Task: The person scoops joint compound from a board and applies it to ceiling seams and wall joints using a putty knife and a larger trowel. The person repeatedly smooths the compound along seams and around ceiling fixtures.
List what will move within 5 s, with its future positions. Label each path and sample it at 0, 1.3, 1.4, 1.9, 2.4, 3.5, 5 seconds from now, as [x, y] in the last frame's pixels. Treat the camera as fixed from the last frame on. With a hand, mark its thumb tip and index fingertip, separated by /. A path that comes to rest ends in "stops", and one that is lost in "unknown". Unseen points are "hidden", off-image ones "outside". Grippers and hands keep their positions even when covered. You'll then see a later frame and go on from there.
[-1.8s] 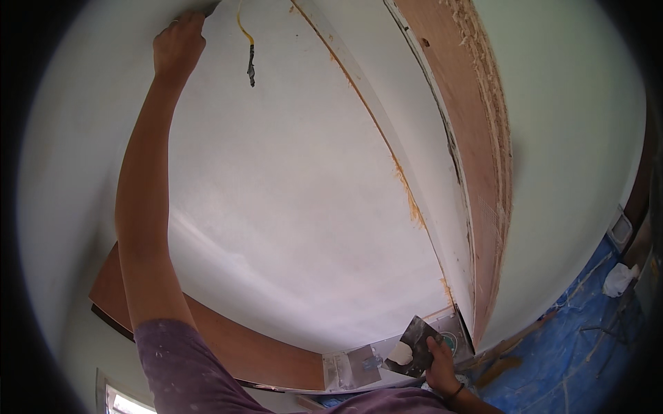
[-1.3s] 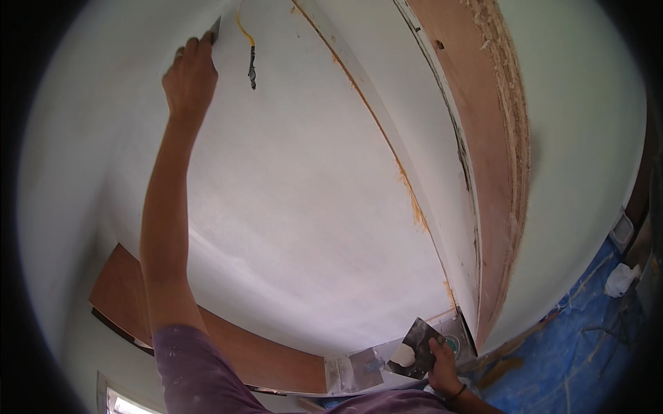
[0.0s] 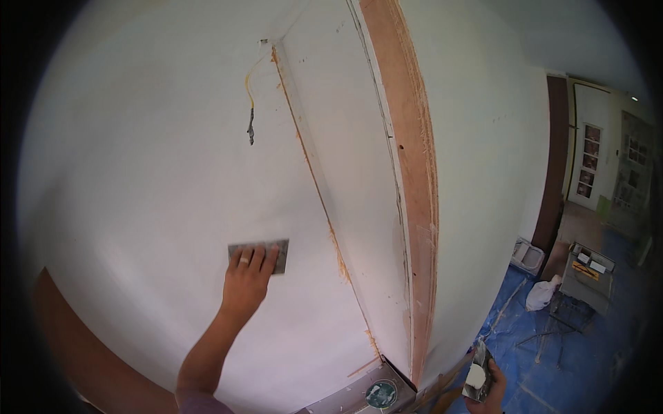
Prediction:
metal putty scraper blade: [259, 256] [447, 396] [456, 393] [363, 339] [289, 52] [256, 56] [487, 360]
metal plate with joint compound: [478, 373] [502, 352] [504, 354] [522, 349] [530, 354] [539, 364] [507, 360]
left hand: [260, 267]/[271, 246] [437, 404]/[460, 391] [446, 405]/[469, 391] [369, 358]/[358, 332] [267, 68]/[280, 53] [248, 48]/[263, 35] [461, 386]/[481, 375]
right hand: [495, 361]/[482, 351] [519, 348]/[507, 339] [518, 352]/[506, 343] [544, 340]/[535, 329] [553, 346]/[548, 334] [561, 360]/[554, 349] [523, 350]/[510, 342]

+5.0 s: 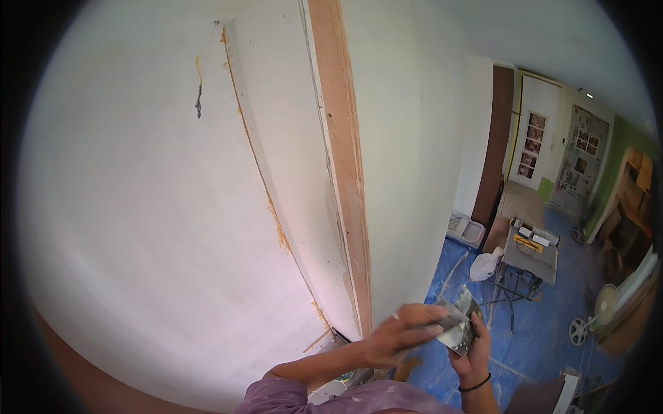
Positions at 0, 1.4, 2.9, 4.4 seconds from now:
metal putty scraper blade: [443, 319] [284, 145] hidden hidden
metal plate with joint compound: [462, 323] [513, 306] stops
left hand: [424, 345]/[440, 331] [250, 153]/[256, 131] outside outside
right hand: [476, 314]/[462, 306] [537, 301]/[530, 290] stops

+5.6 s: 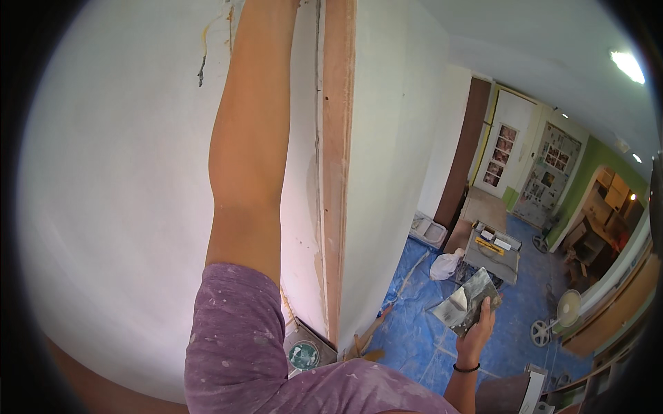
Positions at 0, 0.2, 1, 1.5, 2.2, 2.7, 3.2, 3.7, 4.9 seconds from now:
metal putty scraper blade: hidden hidden hidden outside outside outside outside outside [212, 153]
metal plate with joint compound: [466, 302] [467, 301] [468, 302] [467, 301] [465, 303] [465, 302] [467, 302] [469, 303] [436, 309]
left hand: outside outside outside outside outside outside outside outside [171, 163]/[171, 140]
right hand: [491, 299]/[485, 289] [491, 299]/[484, 288] [491, 300]/[484, 289] [490, 299]/[485, 289] [489, 298]/[483, 287] [490, 299]/[482, 289] [491, 298]/[485, 288] [493, 298]/[486, 289] [454, 303]/[441, 295]

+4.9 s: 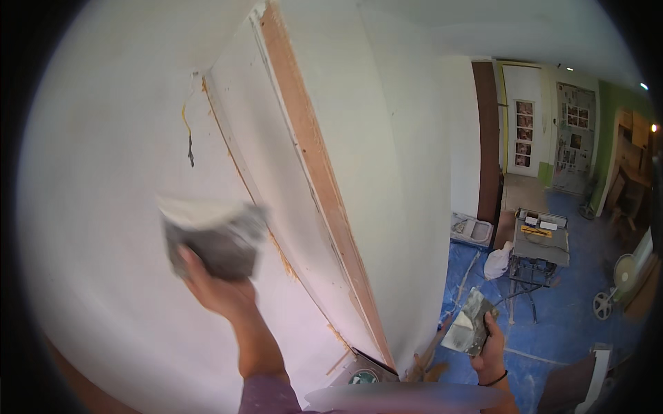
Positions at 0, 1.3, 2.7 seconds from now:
metal putty scraper blade: [212, 236] [444, 361] [446, 355]
metal plate with joint compound: [469, 323] [491, 332] [514, 309]
left hand: [180, 254]/[179, 231] [443, 351]/[441, 345] [442, 363]/[447, 352]
right hand: [487, 314]/[473, 307] [513, 325]/[496, 324] [531, 301]/[522, 293]

